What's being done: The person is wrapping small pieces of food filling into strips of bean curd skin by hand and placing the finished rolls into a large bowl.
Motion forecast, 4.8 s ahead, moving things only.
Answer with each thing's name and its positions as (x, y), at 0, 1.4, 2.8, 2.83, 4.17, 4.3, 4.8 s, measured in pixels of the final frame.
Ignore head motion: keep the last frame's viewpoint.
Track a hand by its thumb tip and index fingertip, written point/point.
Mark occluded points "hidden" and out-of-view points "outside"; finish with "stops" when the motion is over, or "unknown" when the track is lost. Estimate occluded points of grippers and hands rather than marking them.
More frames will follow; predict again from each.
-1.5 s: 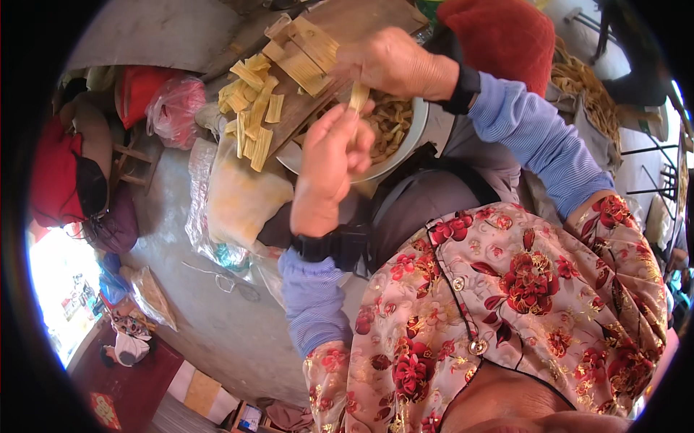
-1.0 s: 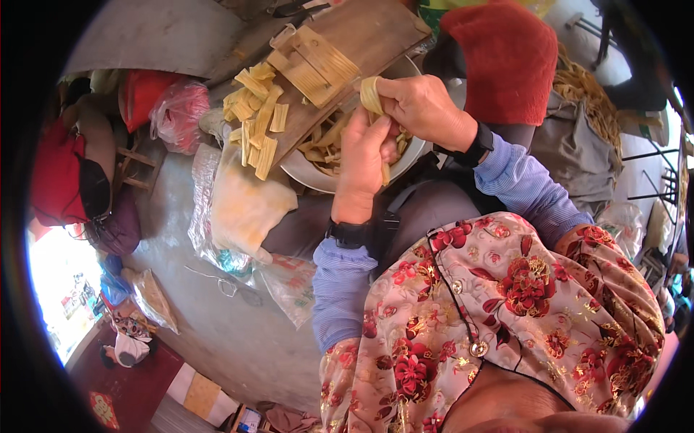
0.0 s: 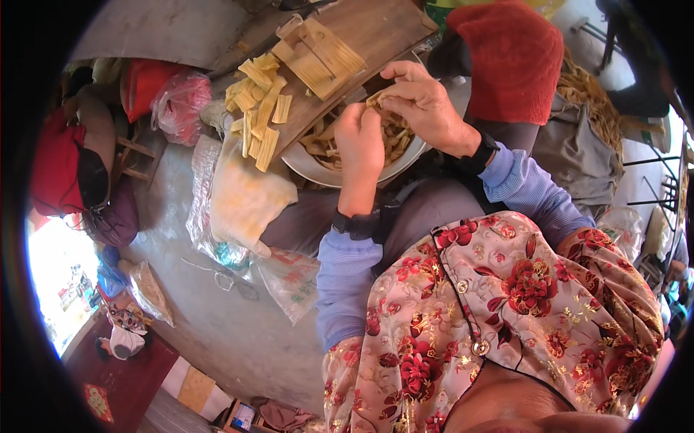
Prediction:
short bean curd skin strip: (375, 100) (373, 103) (383, 104) (382, 108) (377, 115) (365, 102) (346, 83)
left hand: (369, 107)/(375, 108) (370, 120)/(368, 128) (378, 125)/(373, 113) (380, 121)/(374, 107) (365, 125)/(368, 129) (353, 108)/(357, 109) (332, 94)/(337, 95)
right hand: (387, 102)/(382, 99) (374, 106)/(376, 111) (394, 98)/(387, 97) (394, 99)/(385, 99) (387, 95)/(377, 90) (378, 94)/(375, 97) (362, 66)/(356, 58)

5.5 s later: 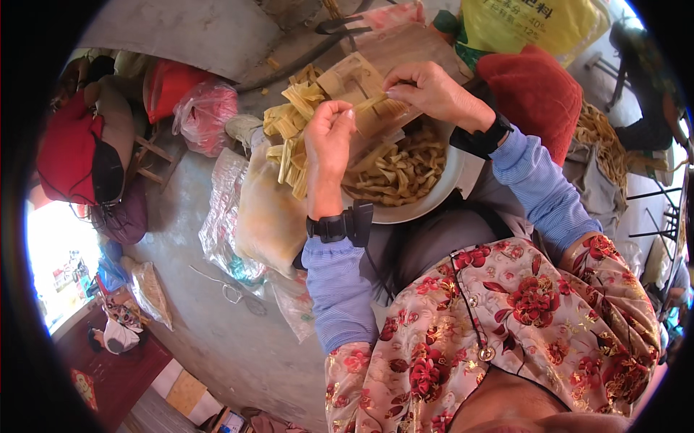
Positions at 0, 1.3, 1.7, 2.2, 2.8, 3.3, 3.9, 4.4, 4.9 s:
short bean curd skin strip: (369, 104) (287, 143) hidden hidden hidden hidden hidden hidden hidden
long bean curd skin strip: hidden hidden hidden hidden (388, 215) (397, 244) (317, 359) (364, 276) (370, 264)
left hand: (350, 112)/(353, 109) (313, 154)/(289, 141) (316, 126)/(293, 115) (326, 128)/(306, 112) (377, 199)/(394, 192) (360, 270)/(369, 271) (246, 389)/(256, 385) (241, 243)/(252, 241) (261, 265)/(256, 267)
right hand: (390, 91)/(387, 89) (428, 143)/(411, 136) (425, 149)/(409, 138) (400, 166)/(394, 160) (432, 248)/(431, 250) (437, 225)/(434, 215) (550, 228)/(540, 218) (464, 226)/(454, 216) (466, 215)/(452, 208)

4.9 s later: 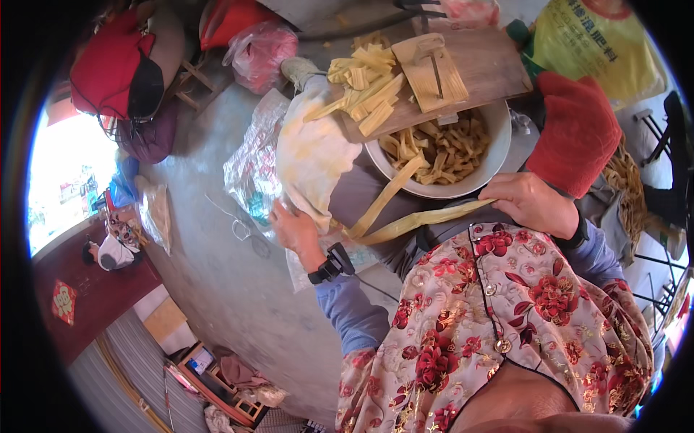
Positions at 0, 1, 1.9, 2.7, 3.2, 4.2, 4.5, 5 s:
long bean curd skin strip: (399, 226) (472, 180) (490, 164) (497, 132) (483, 153) (482, 121) (478, 132) (473, 113)
left hand: (286, 205)/(279, 206) (460, 179)/(463, 162) (482, 151)/(475, 156) (475, 151)/(463, 156) (477, 126)/(467, 133) (484, 140)/(486, 141) (468, 136)/(475, 119) (472, 120)/(469, 108)
right hand: (498, 207)/(488, 196) (499, 195)/(502, 184) (507, 154)/(510, 155) (520, 96)/(518, 88) (478, 152)/(478, 157) (484, 106)/(477, 101) (474, 126)/(463, 136) (472, 125)/(468, 119)

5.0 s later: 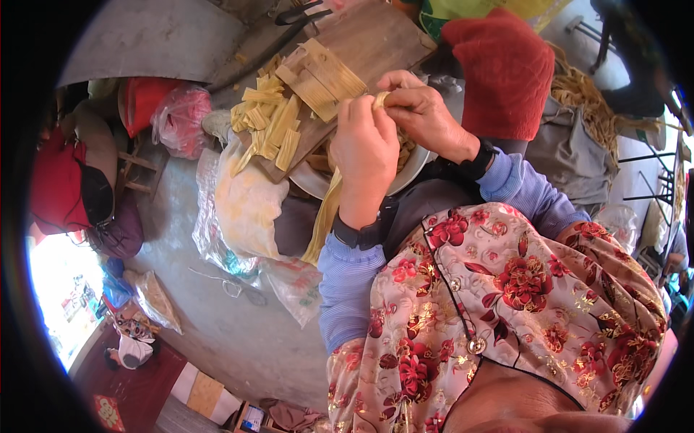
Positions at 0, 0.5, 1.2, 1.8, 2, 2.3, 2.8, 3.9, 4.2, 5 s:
long bean curd skin strip: (380, 103) (365, 136) (367, 116) (327, 91) (315, 108) (314, 252) (367, 94) (333, 211) (366, 126) (331, 97)
left hand: (380, 111)/(373, 99) (360, 151)/(356, 144) (352, 131)/(354, 128) (312, 95)/(314, 94) (307, 112)/(307, 113) (364, 127)/(371, 127) (364, 103)/(373, 102) (371, 120)/(371, 117) (367, 147)/(364, 140) (319, 107)/(319, 99)
right hand: (384, 115)/(378, 111) (397, 122)/(382, 87) (383, 104)/(373, 105) (346, 75)/(341, 73) (362, 84)/(356, 78) (357, 126)/(350, 113) (360, 102)/(362, 106) (382, 117)/(377, 114) (396, 90)/(384, 64) (359, 76)/(353, 72)

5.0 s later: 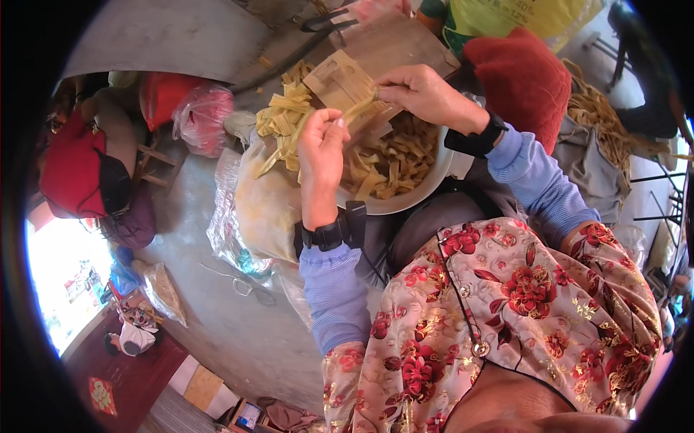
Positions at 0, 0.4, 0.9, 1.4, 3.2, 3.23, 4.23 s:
long bean curd skin strip: (356, 110) (355, 102) (427, 212) (376, 239) (398, 121) (402, 120) (355, 106)
left hand: (343, 119)/(344, 112) (346, 105)/(343, 106) (320, 153)/(321, 138) (318, 219)/(334, 219) (403, 128)/(407, 130) (405, 131)/(412, 136) (341, 111)/(345, 110)
right hand: (383, 92)/(377, 87) (373, 88)/(375, 87) (446, 214)/(408, 202) (498, 322)/(470, 317) (407, 120)/(404, 119) (409, 116)/(405, 116) (377, 89)/(370, 83)

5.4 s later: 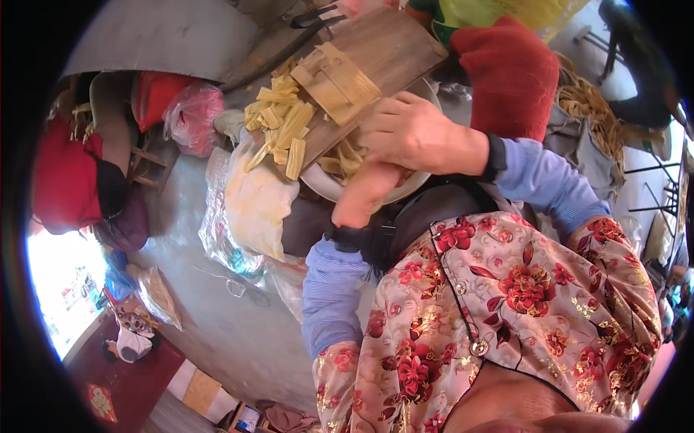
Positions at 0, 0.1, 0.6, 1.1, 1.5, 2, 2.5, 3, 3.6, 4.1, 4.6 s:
long bean curd skin strip: (349, 162) (407, 137) (387, 109) (403, 124) (396, 105) (385, 133) (388, 144) (347, 97) (381, 191) (379, 107) (394, 118)
left hand: (404, 157)/(409, 155) (410, 157)/(417, 156) (402, 128)/(405, 119) (398, 135)/(394, 118) (390, 111)/(384, 113) (379, 149)/(372, 153) (377, 156)/(379, 168) (329, 107)/(335, 104) (352, 121)/(355, 121) (375, 118)/(383, 113) (382, 129)/(382, 105)
right hand: (384, 141)/(368, 127) (397, 123)/(405, 116) (393, 111)/(392, 114) (396, 121)/(384, 131) (398, 117)/(395, 113) (412, 122)/(391, 89) (411, 144)/(407, 143) (372, 81)/(371, 82) (364, 106)/(359, 98) (376, 111)/(375, 120) (388, 118)/(384, 125)

